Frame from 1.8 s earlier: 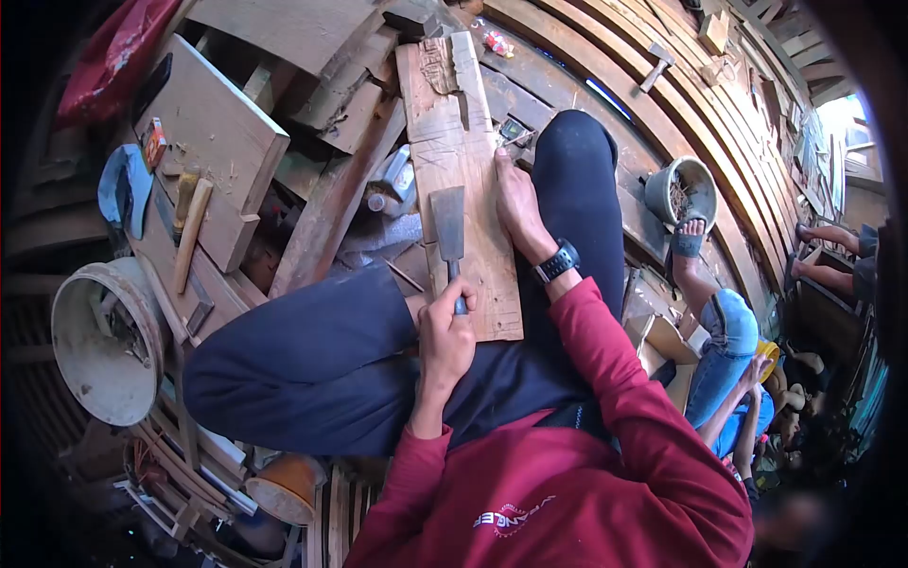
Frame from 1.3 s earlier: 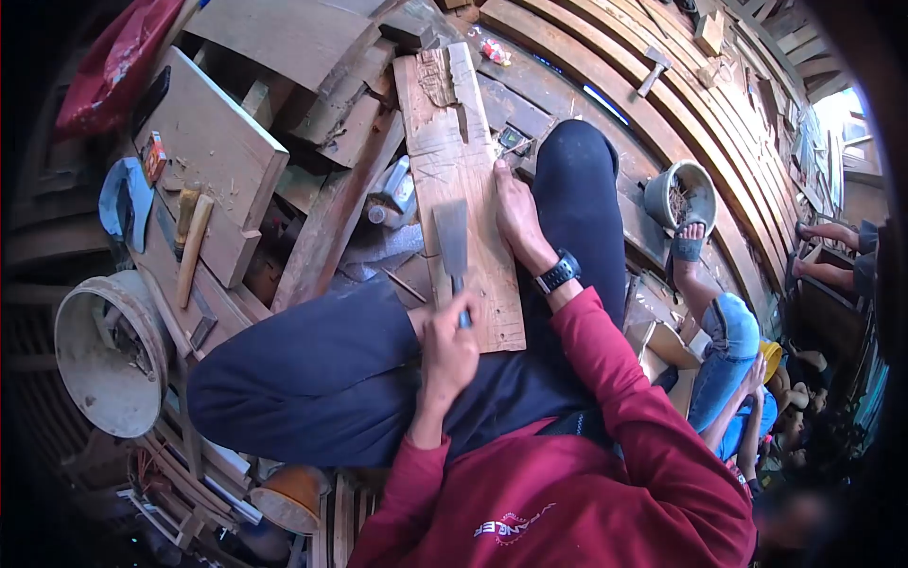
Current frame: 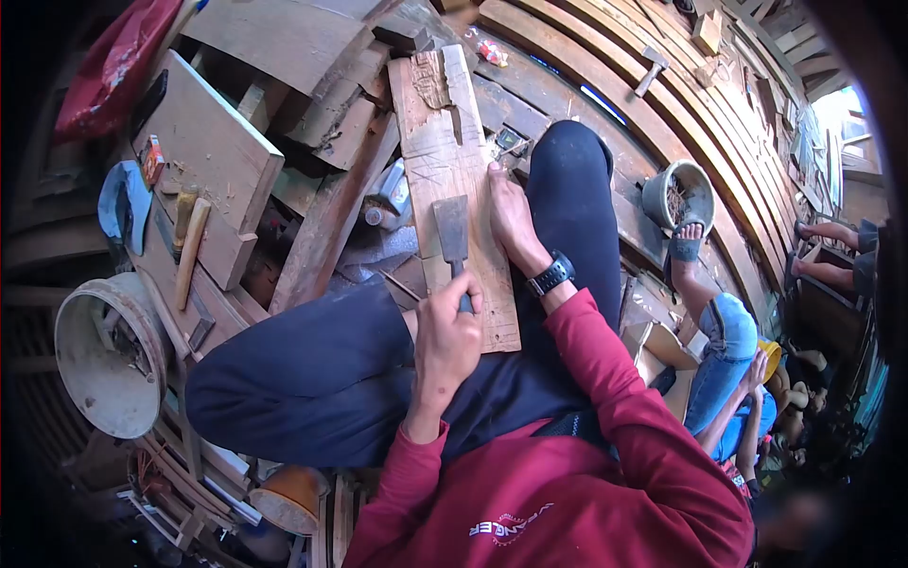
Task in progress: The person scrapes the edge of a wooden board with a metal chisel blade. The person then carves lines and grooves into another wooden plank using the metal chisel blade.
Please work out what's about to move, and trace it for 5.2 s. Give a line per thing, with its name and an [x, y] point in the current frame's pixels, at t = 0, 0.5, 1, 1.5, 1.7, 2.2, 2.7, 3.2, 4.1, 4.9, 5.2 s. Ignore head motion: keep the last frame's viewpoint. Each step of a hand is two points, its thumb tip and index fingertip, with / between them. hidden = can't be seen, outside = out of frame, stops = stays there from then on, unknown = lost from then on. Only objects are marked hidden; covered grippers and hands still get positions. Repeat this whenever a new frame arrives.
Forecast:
wide metal chisel blade: [454, 251] [453, 249] [458, 245] [453, 236] [459, 247] [455, 239] [454, 230] [456, 228] [457, 224] [441, 193] [454, 210]
left hand: [460, 313]/[470, 305] [461, 311]/[468, 303] [462, 304]/[472, 295] [459, 301]/[468, 295] [466, 309]/[475, 302] [461, 298]/[468, 291] [461, 291]/[470, 281] [464, 293]/[474, 285] [462, 286]/[473, 278] [444, 254]/[456, 245] [456, 270]/[466, 260]

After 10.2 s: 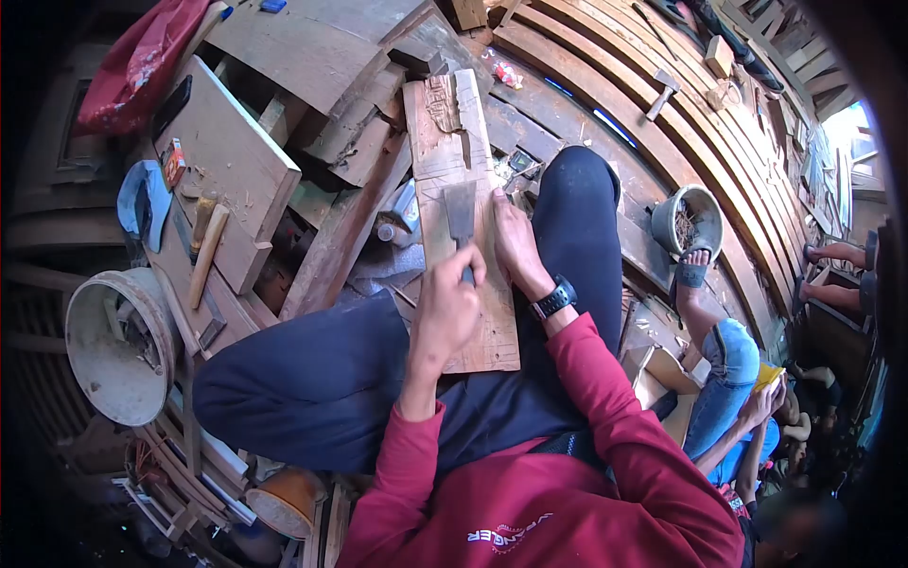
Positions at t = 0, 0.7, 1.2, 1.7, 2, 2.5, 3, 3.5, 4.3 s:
wide metal chisel blade: [461, 231] [457, 237] [453, 230] [449, 213] [448, 208] [452, 213] [452, 205] [443, 190] [447, 181]
left hand: [459, 288]/[469, 277] [460, 297]/[471, 286] [456, 288]/[465, 277] [453, 270]/[461, 260] [453, 266]/[462, 255] [456, 264]/[465, 256] [450, 255]/[466, 250] [447, 241]/[455, 232] [450, 234]/[460, 226]
right hand: [500, 189]/[490, 208] [500, 188]/[491, 216] [500, 191]/[490, 217] [500, 193]/[488, 227] [502, 190]/[487, 225] [500, 188]/[487, 220] [503, 186]/[487, 217] [502, 189]/[490, 231] [500, 189]/[486, 220]

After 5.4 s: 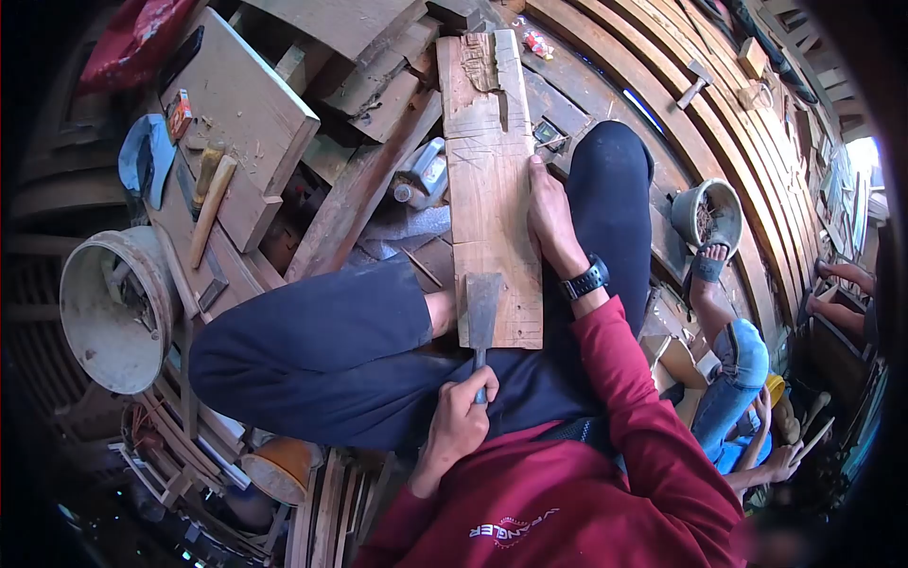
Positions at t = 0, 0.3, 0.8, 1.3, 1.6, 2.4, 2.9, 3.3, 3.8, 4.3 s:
wide metal chisel blade: [481, 332] [483, 322] [490, 313] [494, 302] [492, 291] [497, 286] [501, 283] [498, 257] stops
left hand: [476, 396]/[484, 393] [483, 384]/[489, 381] [489, 371]/[496, 373] [495, 365]/[505, 362] [492, 359]/[504, 351] [495, 347]/[505, 343] [504, 342]/[513, 342] [499, 329]/[511, 319] stops

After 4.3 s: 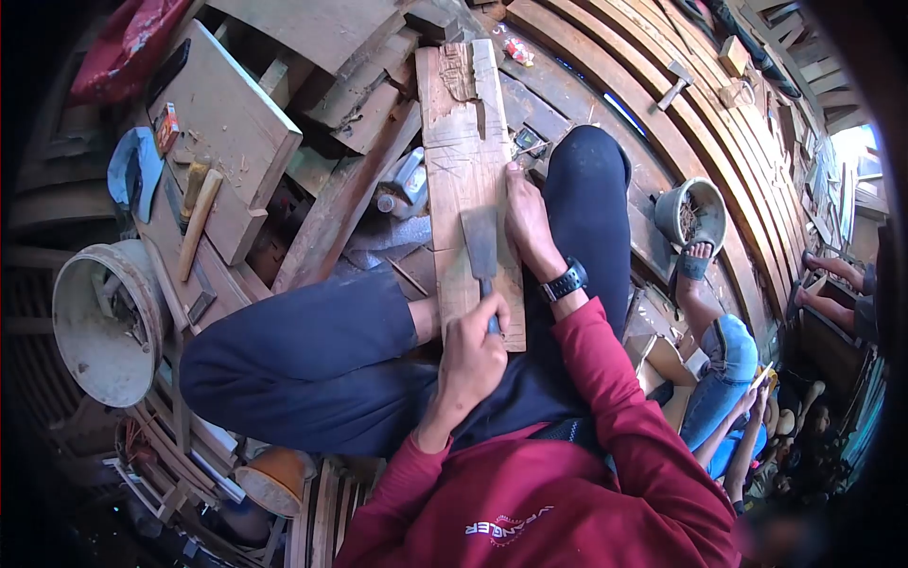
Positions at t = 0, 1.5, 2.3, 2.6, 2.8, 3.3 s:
wide metal chisel blade: [482, 267] [475, 265] [482, 286] [482, 289] [486, 296] [483, 286]
left hand: [484, 330]/[494, 322] [475, 330]/[488, 318] [481, 350]/[493, 340] [480, 352]/[493, 340] [485, 357]/[498, 345] [480, 350]/[493, 337]

